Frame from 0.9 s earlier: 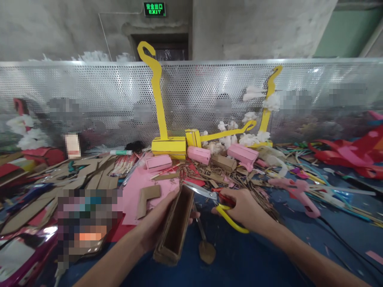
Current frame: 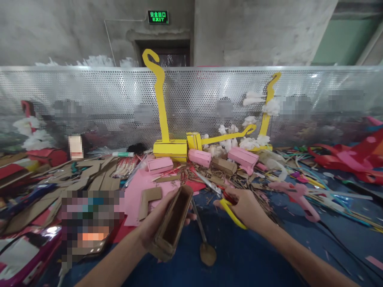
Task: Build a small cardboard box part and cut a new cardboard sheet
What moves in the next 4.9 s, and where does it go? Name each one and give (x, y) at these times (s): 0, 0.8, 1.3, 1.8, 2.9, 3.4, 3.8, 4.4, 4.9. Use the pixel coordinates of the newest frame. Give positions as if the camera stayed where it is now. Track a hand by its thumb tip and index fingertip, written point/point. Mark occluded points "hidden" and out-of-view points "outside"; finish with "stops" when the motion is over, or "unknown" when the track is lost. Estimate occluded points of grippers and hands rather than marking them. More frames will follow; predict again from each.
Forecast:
small open brown cardboard box: (172, 223) (181, 210) (179, 206) (184, 206) (145, 179) (137, 186) (147, 189) (163, 194) (176, 207)
narrow cardboard strip: hidden hidden hidden hidden hidden hidden hidden (209, 178) (187, 211)
left hand: (181, 188)/(190, 198) (176, 188)/(182, 189) (171, 185)/(178, 184) (173, 184)/(173, 181) (129, 172)/(141, 168) (132, 171)/(142, 170) unknown
right hand: (217, 201)/(232, 206) (221, 200)/(222, 198) (221, 200)/(218, 190) (225, 199)/(228, 191) (232, 185)/(253, 201) (226, 172)/(241, 189) (213, 178)/(213, 174) (207, 179)/(207, 177) (186, 214)/(192, 221)

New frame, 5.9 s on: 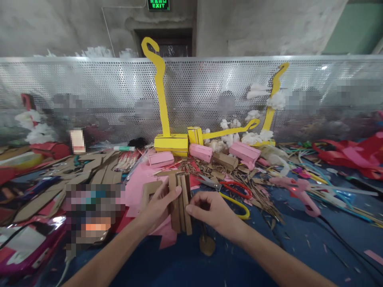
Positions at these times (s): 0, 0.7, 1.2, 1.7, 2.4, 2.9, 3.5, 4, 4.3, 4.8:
small open brown cardboard box: (178, 203) (179, 201) (180, 200) (178, 200) (182, 203) (183, 203) (183, 203) (184, 194) (186, 195) (171, 188)
narrow cardboard strip: (186, 205) (187, 203) (206, 180) (197, 206) (191, 204) (190, 203) (191, 204) (193, 193) (195, 191) (203, 191)
left hand: (182, 187)/(182, 179) (186, 194)/(183, 180) (186, 190)/(181, 176) (183, 188)/(181, 177) (188, 197)/(185, 181) (195, 213)/(188, 183) (194, 210)/(190, 185) (195, 211)/(184, 176) (194, 213)/(182, 175) (170, 177)/(173, 177)
right hand: (185, 209)/(191, 214) (186, 205)/(182, 211) (204, 183)/(197, 182) (194, 195)/(187, 201) (189, 198)/(194, 208) (189, 199)/(195, 207) (189, 200)/(195, 208) (193, 196)/(197, 202) (195, 196)/(201, 203) (204, 183)/(202, 192)

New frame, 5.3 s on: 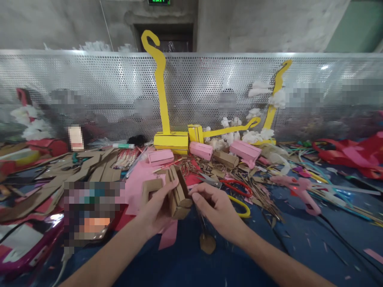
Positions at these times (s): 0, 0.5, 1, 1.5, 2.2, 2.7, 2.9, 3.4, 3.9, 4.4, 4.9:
small open brown cardboard box: (178, 193) (179, 195) (187, 202) (179, 191) (186, 194) (188, 196) (186, 192) (186, 191) (189, 194) (189, 194) (189, 190)
narrow cardboard strip: (191, 194) (189, 196) (197, 201) (207, 178) (199, 192) (199, 193) (204, 192) (202, 192) (200, 190) (199, 191) (198, 187)
left hand: (179, 183)/(181, 183) (181, 185)/(184, 189) (197, 203)/(187, 177) (178, 182)/(184, 182) (189, 190)/(187, 177) (191, 194)/(191, 178) (189, 190)/(186, 176) (188, 188)/(185, 175) (190, 192)/(185, 174) (190, 192)/(188, 175) (198, 208)/(184, 173)
right hand: (194, 194)/(190, 198) (192, 199)/(187, 199) (194, 192)/(197, 198) (210, 178)/(205, 178) (202, 184)/(201, 195) (201, 186)/(201, 192) (205, 182)/(203, 181) (202, 185)/(198, 182) (201, 185)/(203, 188) (201, 184)/(203, 189) (198, 188)/(200, 192)

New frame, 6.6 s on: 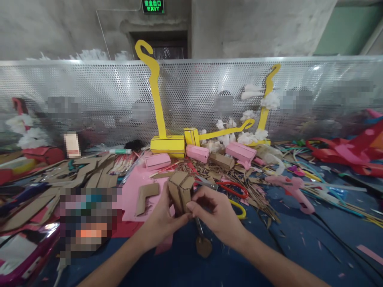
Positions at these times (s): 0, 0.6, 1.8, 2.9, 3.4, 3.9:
small open brown cardboard box: (181, 194) (182, 197) (179, 195) hidden (180, 196) (176, 201)
narrow cardboard strip: (187, 194) (190, 195) (199, 182) (204, 207) stops
pink hot glue gun: (292, 188) (292, 188) (292, 188) (292, 188) (257, 180) (225, 173)
left hand: (193, 211)/(186, 189) (194, 212)/(185, 200) (189, 205)/(184, 187) unknown
right hand: (189, 204)/(193, 206) (190, 206)/(195, 210) (201, 185)/(199, 191) (231, 201)/(236, 210) unknown

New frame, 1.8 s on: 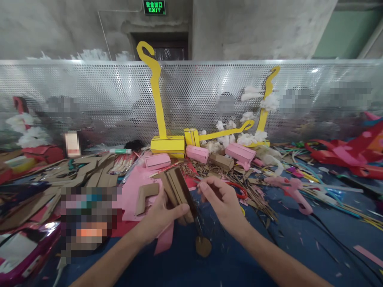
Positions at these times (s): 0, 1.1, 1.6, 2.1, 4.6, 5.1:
small open brown cardboard box: (179, 195) hidden (180, 196) (176, 200) (172, 207) (172, 207)
narrow cardboard strip: (199, 182) (205, 207) stops
pink hot glue gun: (291, 189) (291, 189) (256, 181) (225, 174) hidden (223, 190)
right hand: (201, 185)/(199, 191) (231, 202)/(235, 211) unknown

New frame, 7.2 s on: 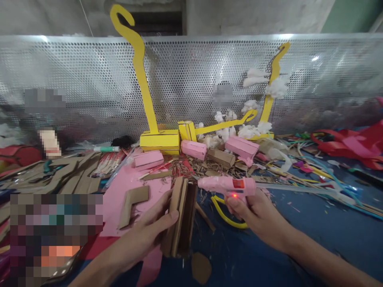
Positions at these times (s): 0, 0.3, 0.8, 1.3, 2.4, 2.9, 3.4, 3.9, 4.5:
pink hot glue gun: (232, 188) (232, 188) (233, 187) (232, 189) (230, 194) (229, 200) (232, 194) (227, 209) (229, 207)
right hand: (227, 197)/(236, 214) (226, 199)/(236, 214) (227, 196)/(239, 214) (227, 198)/(235, 213) (225, 204)/(223, 210) (223, 210)/(220, 215) (225, 204)/(225, 213) (223, 223)/(219, 224) (222, 219)/(219, 223)

